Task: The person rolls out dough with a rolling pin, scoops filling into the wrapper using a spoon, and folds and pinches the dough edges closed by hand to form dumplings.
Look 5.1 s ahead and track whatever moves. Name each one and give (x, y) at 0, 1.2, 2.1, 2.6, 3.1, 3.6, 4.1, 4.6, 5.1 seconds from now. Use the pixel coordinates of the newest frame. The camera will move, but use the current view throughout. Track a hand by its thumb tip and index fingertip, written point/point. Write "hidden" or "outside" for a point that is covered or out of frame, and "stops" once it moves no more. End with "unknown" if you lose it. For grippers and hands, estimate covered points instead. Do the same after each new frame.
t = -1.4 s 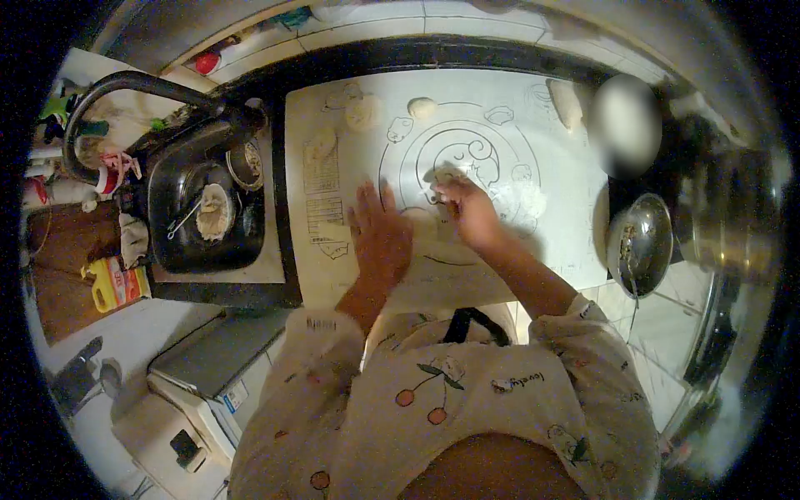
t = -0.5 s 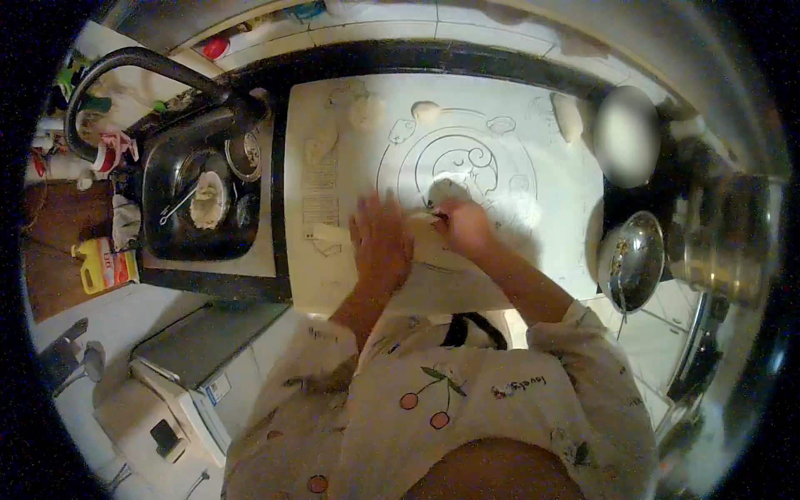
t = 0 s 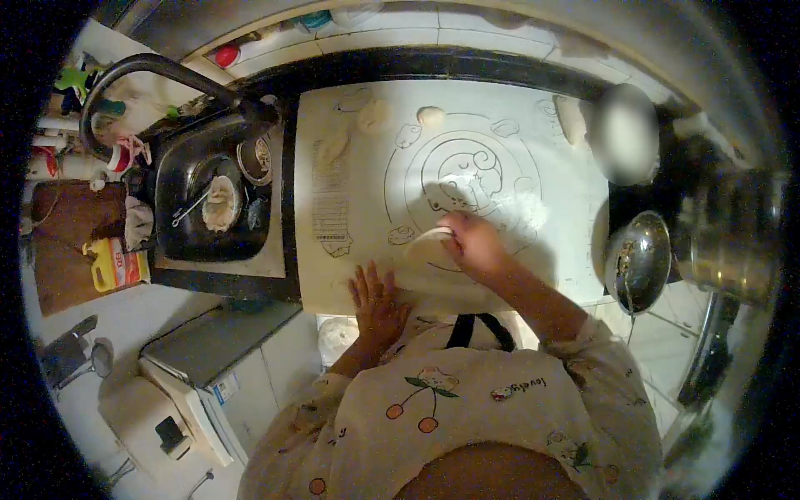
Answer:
pale rolling pin: (392, 286) (410, 247) (406, 272) (420, 239) (425, 228) (432, 223) (422, 222) stops
dough wrapper: (428, 247) (440, 243) (444, 248) (457, 243) stops
left hand: (408, 299)/(390, 266) (429, 228)/(413, 189) (425, 289)/(413, 251) (454, 223)/(436, 180) (459, 204)/(442, 161) (468, 196)/(450, 156) (454, 199)/(436, 161) (459, 201)/(438, 162) (463, 200)/(442, 160)
right hand: (444, 233)/(445, 223) (457, 230)/(458, 222) (459, 240)/(460, 227) (466, 225)/(471, 216) stops

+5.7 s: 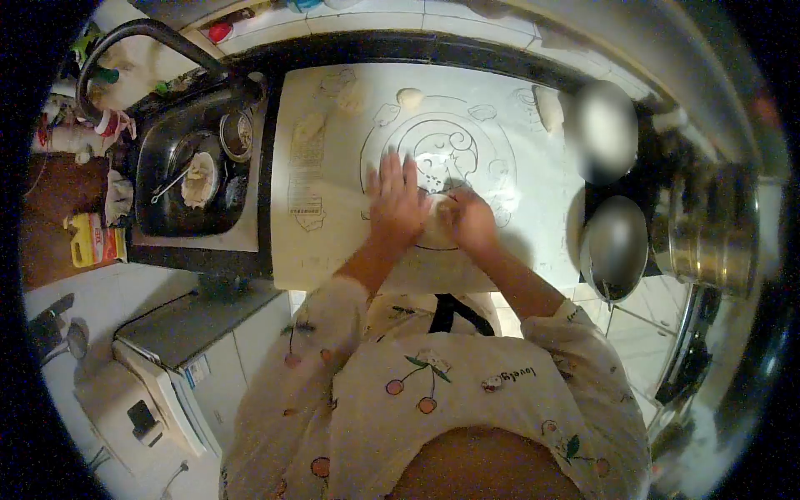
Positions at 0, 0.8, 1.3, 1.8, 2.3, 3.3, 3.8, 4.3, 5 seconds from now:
pale rolling pin: (394, 211) (397, 230) (400, 205) (387, 240) (400, 203) (394, 210) (391, 209) (396, 215) (443, 167)
dough wrapper: (434, 220) (432, 218) (438, 226) (459, 206) (527, 179) (521, 141) stops
dough wrapper: (410, 96) (410, 96) (410, 96) (410, 96) (410, 96) (430, 183) (436, 197) (444, 213) (451, 182)
left hand: (426, 202)/(409, 162) (422, 228)/(404, 192) (433, 193)/(419, 152) (407, 259)/(402, 221) (405, 234)/(404, 198) (402, 245)/(399, 211) (399, 246)/(397, 211) (392, 228)/(394, 208) (434, 155)/(418, 111)
right hand: (445, 209)/(447, 197) (452, 205)/(453, 192) (450, 205)/(457, 195) (466, 199)/(471, 195) (546, 166)/(543, 166) (429, 197)/(424, 174) (401, 167)/(413, 126) (451, 179)/(444, 178) (470, 146)/(489, 115)

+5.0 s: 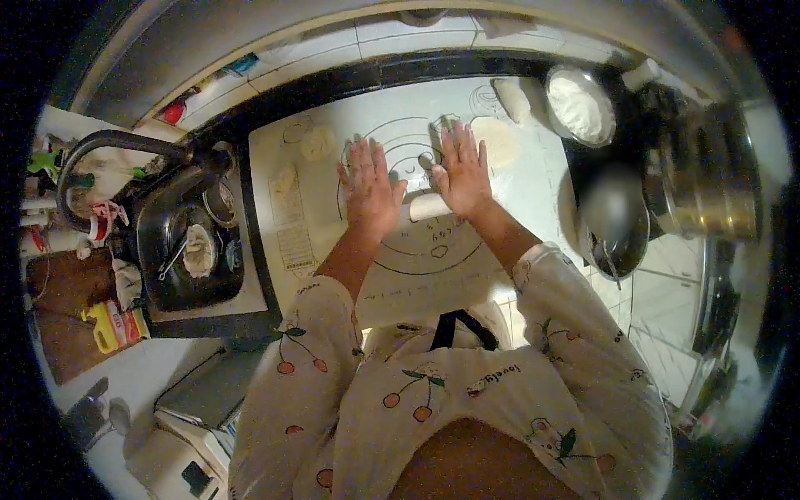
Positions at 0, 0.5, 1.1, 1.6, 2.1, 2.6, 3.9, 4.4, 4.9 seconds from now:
pale rolling pin: (415, 194) (408, 228) (394, 249) (385, 271) (377, 274) (385, 250) (387, 284) (390, 273) (389, 284)
dough wrapper: (428, 206) (426, 221) (460, 203) (426, 213) (409, 242) (420, 246) (421, 232) stops
left hand: (405, 183)/(377, 145) (412, 212)/(389, 174) (388, 269)/(391, 255) (385, 283)/(389, 267) (400, 275)/(380, 243) (403, 216)/(385, 181) (414, 300)/(393, 265) (418, 270)/(402, 232) (409, 306)/(395, 273)
right hand: (437, 166)/(448, 129) (429, 232)/(425, 194) (476, 208)/(477, 201) (425, 234)/(425, 220) (424, 235)/(423, 225) (420, 223)/(420, 209) (433, 219)/(440, 210) (430, 222)/(426, 210) (439, 222)/(441, 213)

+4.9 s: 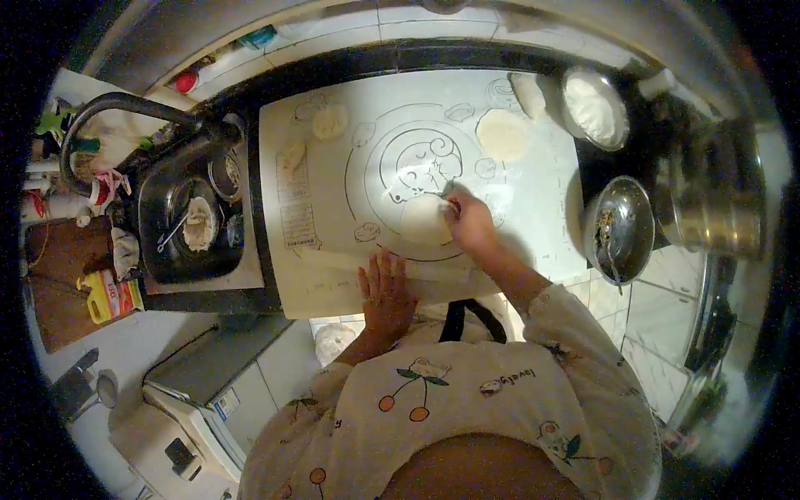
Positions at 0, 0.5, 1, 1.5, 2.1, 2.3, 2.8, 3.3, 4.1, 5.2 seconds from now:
pale rolling pin: (390, 269) (393, 240) (387, 267) (390, 234) (379, 274) (384, 239) (381, 277) (460, 200) stops
dough wrapper: (425, 221) (432, 228) (422, 207) (432, 223) (427, 226) (429, 226) (422, 235) (436, 245) (546, 241) (574, 256)
left hand: (409, 293)/(397, 257) (428, 231)/(416, 193) (413, 296)/(400, 257) (430, 223)/(409, 182) (408, 298)/(392, 263) (422, 221)/(401, 182) (412, 300)/(402, 263) (404, 219)/(425, 208) (525, 254)/(529, 225) (572, 232)/(577, 241)
right hand: (446, 210)/(449, 201) (434, 211)/(431, 200) (437, 207)/(438, 191) (434, 205)/(433, 194) (453, 226)/(455, 216) (444, 210)/(446, 196) (441, 223)/(442, 211) (461, 236)/(460, 230) (580, 215)/(575, 214) (636, 264)/(634, 261)

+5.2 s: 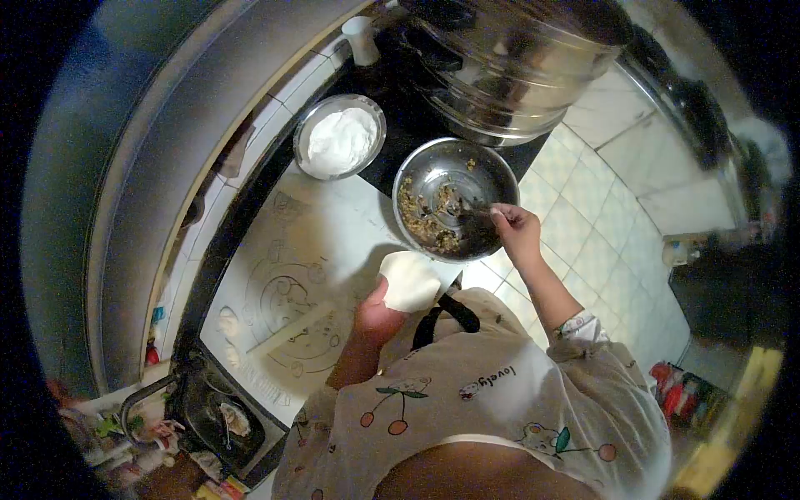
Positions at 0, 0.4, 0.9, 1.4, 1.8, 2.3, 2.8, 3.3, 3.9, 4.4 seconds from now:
dough wrapper: (410, 281) (420, 275) (420, 273) (421, 274) (425, 275) (426, 283) (414, 286) (415, 271) (371, 269) (364, 293)
metal spoon: (481, 210) (473, 241) (460, 257) (443, 282) (473, 262) (459, 286) (448, 276) (486, 246) (494, 229) (487, 218)
left hand: (382, 273)/(408, 263) (391, 265)/(416, 253) (390, 261)/(421, 248) (391, 262)/(422, 252) (395, 262)/(426, 251) (397, 269)/(427, 260) (379, 265)/(416, 261) (377, 250)/(419, 242) (345, 260)/(361, 249) (397, 297)/(372, 269)
right hand: (494, 214)/(493, 211) (496, 246)/(491, 245) (483, 277)/(479, 270) (475, 320)/(466, 311) (496, 289)/(492, 280) (489, 314)/(482, 309) (491, 276)/(481, 269) (523, 247)/(514, 242) (512, 251)/(514, 238) (397, 304)/(379, 276)

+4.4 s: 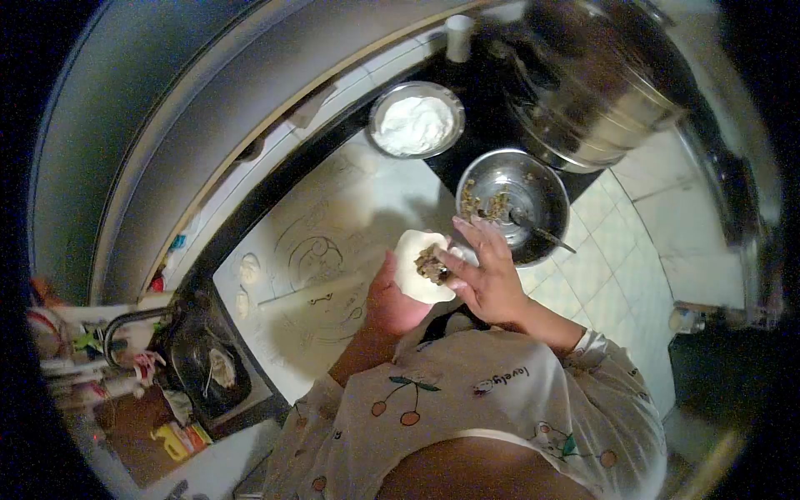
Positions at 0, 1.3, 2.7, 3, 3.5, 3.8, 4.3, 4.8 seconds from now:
dough wrapper: (426, 266) (411, 273) (391, 292) (389, 291) (379, 284) (376, 267) (376, 294) (382, 306)
left hand: (458, 276)/(438, 246) (366, 265)/(405, 242) (408, 337)/(395, 248) (405, 338)/(396, 243) (386, 323)/(391, 241) (406, 329)/(387, 257) (416, 303)/(390, 268) (421, 308)/(394, 278)
right hand: (451, 285)/(443, 254) (454, 285)/(444, 276) (424, 289)/(412, 265) (420, 288)/(411, 268) (416, 288)/(406, 267) (412, 274)/(407, 265) (409, 298)/(398, 265) (424, 319)/(415, 304)

